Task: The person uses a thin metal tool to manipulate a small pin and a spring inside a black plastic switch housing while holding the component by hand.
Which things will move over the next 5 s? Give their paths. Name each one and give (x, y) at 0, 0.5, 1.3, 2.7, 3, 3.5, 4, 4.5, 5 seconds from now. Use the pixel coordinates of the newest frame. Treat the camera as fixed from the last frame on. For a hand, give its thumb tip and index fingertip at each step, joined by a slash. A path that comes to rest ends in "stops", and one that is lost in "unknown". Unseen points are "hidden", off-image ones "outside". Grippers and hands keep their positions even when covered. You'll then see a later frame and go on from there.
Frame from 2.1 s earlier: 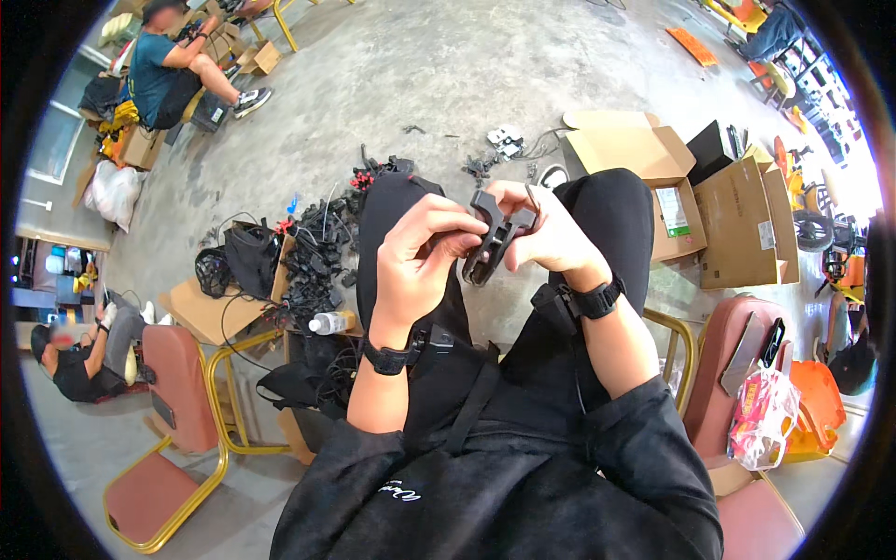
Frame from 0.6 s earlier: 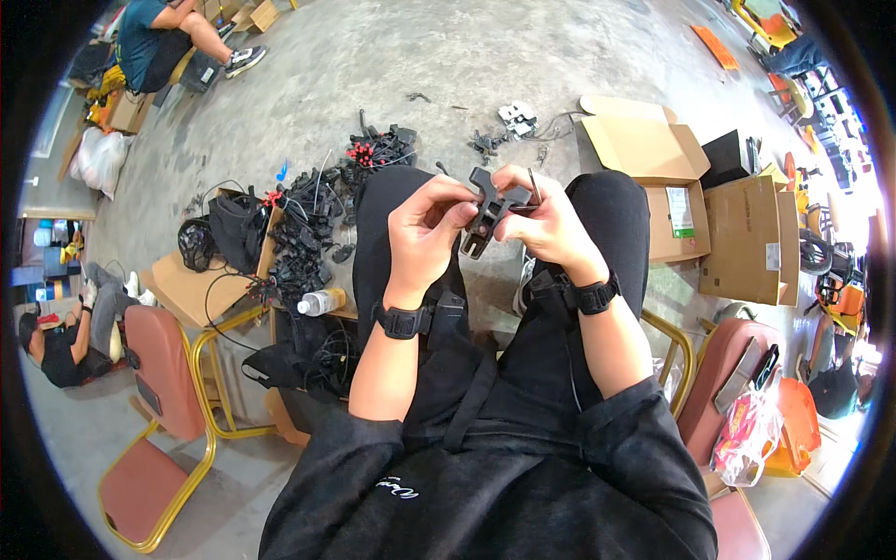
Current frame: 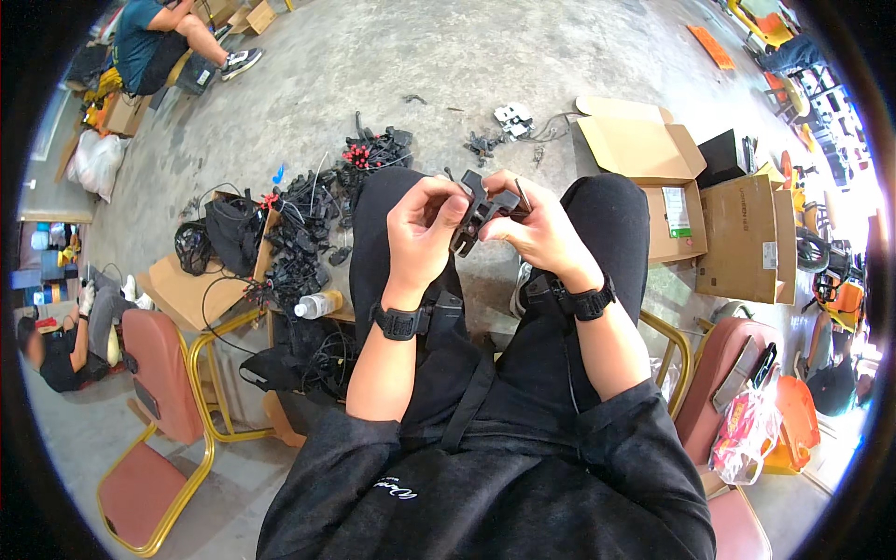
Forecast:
black plastic switch housing with cable: (480, 211) (485, 209) (486, 187) (430, 211) (428, 207) (431, 209) (428, 209) (424, 207) (415, 204)
thin metal tool: (522, 195) (529, 195) (529, 188) (481, 196) (478, 198) (481, 199) (480, 201) (490, 193) (473, 197)
left hand: (470, 203)/(465, 197) (466, 201)/(468, 187) (457, 176)/(464, 171) (426, 186)/(451, 159) (419, 190)/(449, 158) (424, 190)/(456, 161) (422, 191)/(445, 160) (417, 184)/(439, 156) (406, 188)/(432, 157)
right hand: (473, 233)/(476, 196) (477, 229)/(482, 191) (470, 212)/(485, 174) (463, 240)/(455, 220) (464, 244)/(448, 219) (464, 246)/(457, 219) (464, 255)/(460, 221) (463, 247)/(466, 218) (463, 248)/(457, 226)

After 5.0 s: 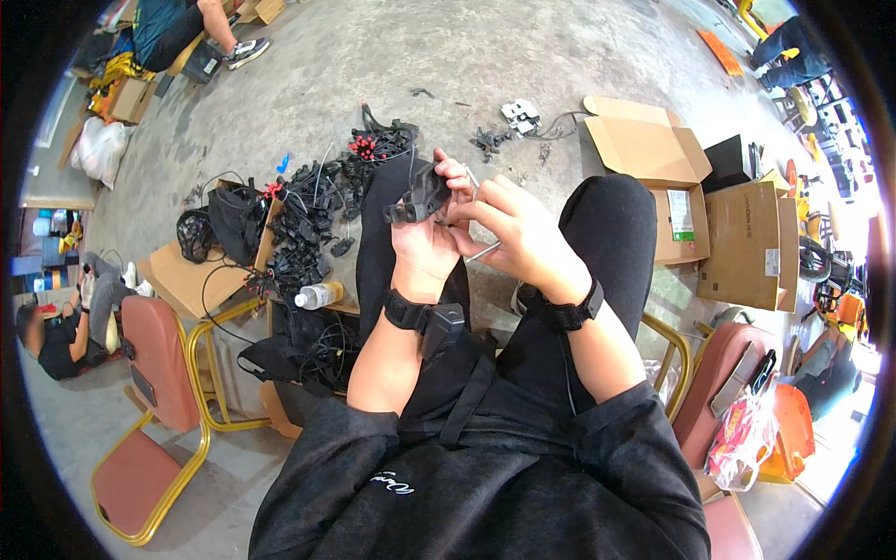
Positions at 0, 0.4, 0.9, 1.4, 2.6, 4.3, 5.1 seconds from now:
black plastic switch housing with cable: (420, 196) (427, 200) (446, 226) (642, 160) (687, 206) (692, 196) (686, 186)
thin metal tool: (479, 190) (492, 178) (488, 179) hidden (652, 216) hidden hidden
left hand: (411, 179)/(439, 149) (421, 178)/(450, 157) (441, 197)/(474, 194) (481, 192)/(480, 200) (465, 129)/(483, 124) (496, 157)/(492, 152) (486, 165)/(483, 158)
right hand: (467, 241)/(462, 218) (470, 233)/(468, 208) (472, 246)/(460, 209) (676, 160)/(652, 136) (712, 184)/(695, 199) (704, 188)/(692, 200) (698, 175)/(684, 187)

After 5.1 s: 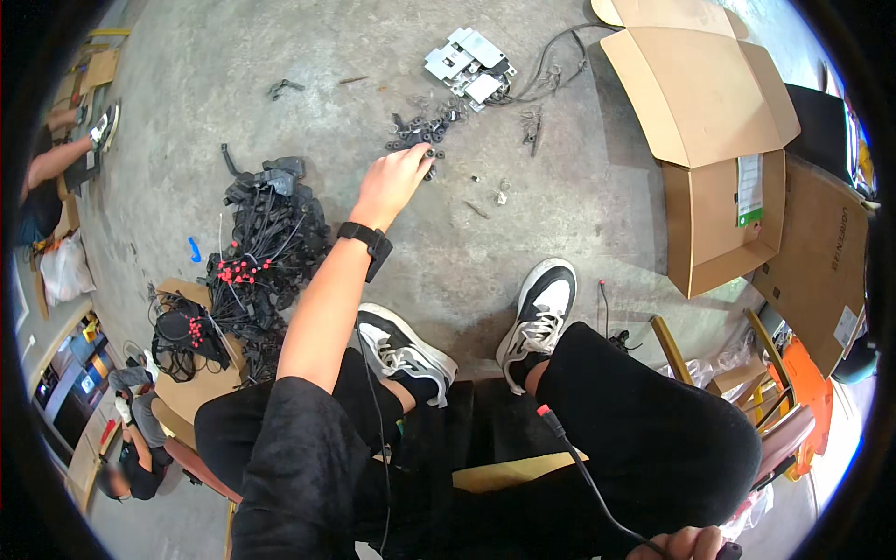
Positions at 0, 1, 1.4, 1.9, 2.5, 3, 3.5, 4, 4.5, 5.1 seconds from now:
black plastic switch housing with cable: (728, 552) outside outside outside outside outside outside outside outside outside
small metal coil spring: hidden outside outside outside (393, 559) (380, 555) (403, 558) outside outside outside
small black plastic bushing: (431, 153) outside outside outside outside outside outside outside outside outside
left hand: (433, 163)/(425, 148) outside outside outside outside/(404, 554) outside/(399, 550) outside/(409, 551) outside outside/(385, 557) outside

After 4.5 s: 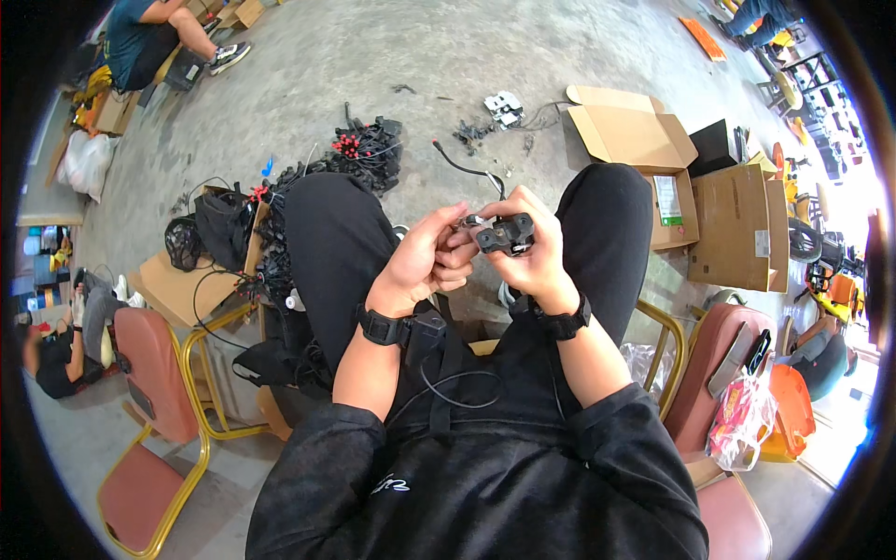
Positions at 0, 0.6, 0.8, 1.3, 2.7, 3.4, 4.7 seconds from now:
black plastic switch housing with cable: (507, 234) (516, 221) (517, 218) (584, 189) (715, 270) (693, 270) (582, 289)
thin metal tool: hidden hidden hidden hidden hidden (675, 228) (517, 254)
small metal coil spring: (465, 223) (472, 212) (477, 213) hidden hidden hidden (518, 297)
small black plastic bushing: (475, 220) (483, 204) (487, 197) hidden hidden hidden (542, 291)
left hand: (453, 199)/(444, 246) (460, 199)/(476, 210) (462, 206)/(476, 212) (348, 163)/(361, 178) (498, 331)/(493, 329) (489, 226)/(488, 225) (509, 304)/(517, 266)
right hand: (485, 243)/(485, 216) (484, 217)/(492, 213) (486, 208)/(492, 208) (575, 167)/(573, 164) (738, 246)/(729, 260) (730, 246)/(712, 268) (535, 313)/(543, 292)

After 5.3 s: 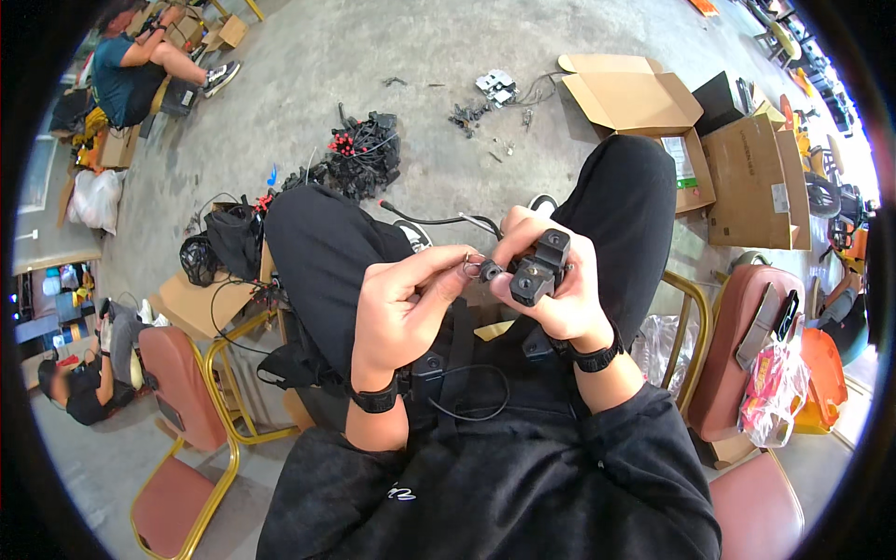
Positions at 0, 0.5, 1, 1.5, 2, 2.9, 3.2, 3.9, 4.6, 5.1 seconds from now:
black plastic switch housing with cable: (539, 267) (542, 260) (533, 263) (518, 257) (516, 259) (507, 260) (504, 266) (513, 276) (517, 319) (512, 323)
thin metal tool: (477, 223) (477, 233) (486, 216) (481, 219) (475, 221) (481, 212) (486, 212) (480, 218) (488, 236) (504, 232)
small metal coil spring: (473, 267) (474, 275) (472, 274) (467, 263) (464, 266) (460, 252) (462, 252) (468, 264) (467, 297) (464, 298)
small black plastic bushing: (490, 270) (494, 268) (487, 262) (478, 255) (478, 257) (471, 249) (474, 252) (483, 267) (480, 299) (479, 298)
left hand: (464, 269)/(470, 253) (464, 277)/(466, 265) (460, 274)/(464, 257) (456, 267)/(457, 253) (454, 271)/(453, 253) (448, 261)/(447, 245) (446, 259)/(445, 241) (457, 269)/(449, 256) (453, 289)/(450, 285) (454, 293)/(451, 291)
right hand: (492, 289)/(500, 266) (496, 286)/(503, 264) (493, 280)/(505, 265) (499, 280)/(500, 254) (491, 282)/(490, 259) (474, 264)/(489, 252) (480, 277)/(486, 249) (481, 287)/(487, 258) (479, 309)/(476, 286) (478, 310)/(475, 287)

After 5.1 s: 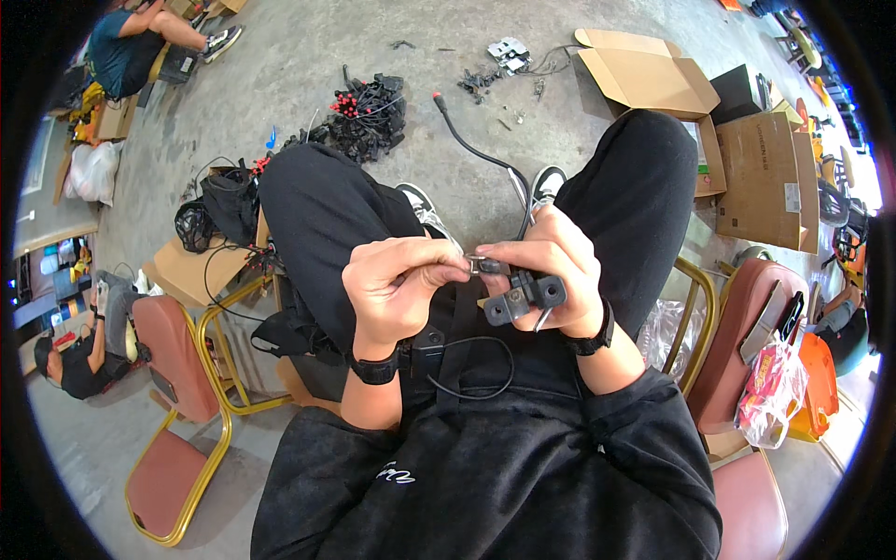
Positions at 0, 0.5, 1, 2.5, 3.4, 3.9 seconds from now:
black plastic switch housing with cable: (525, 295) (527, 253) (508, 251) (530, 226) (518, 240) (546, 207)
thin metal tool: (521, 195) (503, 180) (500, 185) (493, 175) (486, 188) (505, 179)
small metal coil spring: (473, 265) (475, 232) (464, 233) (455, 223) (466, 241) (450, 203)
small black plastic bushing: (490, 266) (490, 235) (474, 235) (463, 225) (472, 243) (456, 206)
left hand: (462, 259)/(459, 257) (433, 256)/(462, 234) (428, 237)/(447, 232) (458, 238)/(467, 212) (466, 243)/(478, 224) (453, 214)/(460, 190)
right hand: (487, 278)/(486, 253) (492, 255)/(497, 229) (488, 262)/(490, 225) (493, 229)/(497, 212) (490, 247)/(487, 226) (521, 185)/(533, 194)

